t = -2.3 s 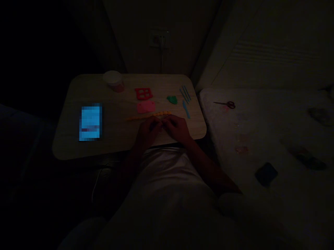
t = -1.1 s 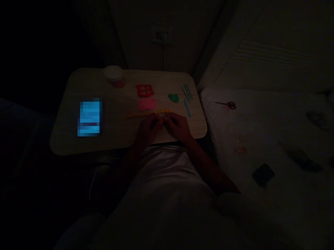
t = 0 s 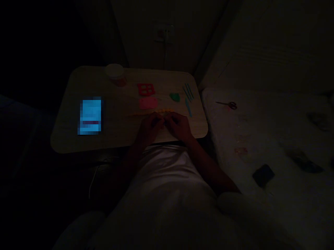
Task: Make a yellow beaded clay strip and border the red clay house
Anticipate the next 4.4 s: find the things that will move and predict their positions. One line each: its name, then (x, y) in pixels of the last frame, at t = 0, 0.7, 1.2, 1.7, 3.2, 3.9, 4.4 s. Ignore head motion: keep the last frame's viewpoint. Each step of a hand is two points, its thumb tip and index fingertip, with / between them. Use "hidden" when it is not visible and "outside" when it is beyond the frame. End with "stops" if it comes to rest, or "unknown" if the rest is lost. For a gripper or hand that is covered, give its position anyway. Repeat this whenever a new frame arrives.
right hand: (166, 118)/(164, 121) (166, 117)/(165, 119) (173, 112)/(170, 117) (173, 112)/(169, 110) (175, 110)/(171, 115) (171, 114)/(172, 114) (169, 114)/(168, 113)

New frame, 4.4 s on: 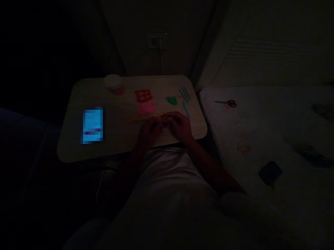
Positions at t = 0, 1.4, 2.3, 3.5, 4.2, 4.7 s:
right hand: (167, 118)/(166, 117) (166, 120)/(165, 123) stops

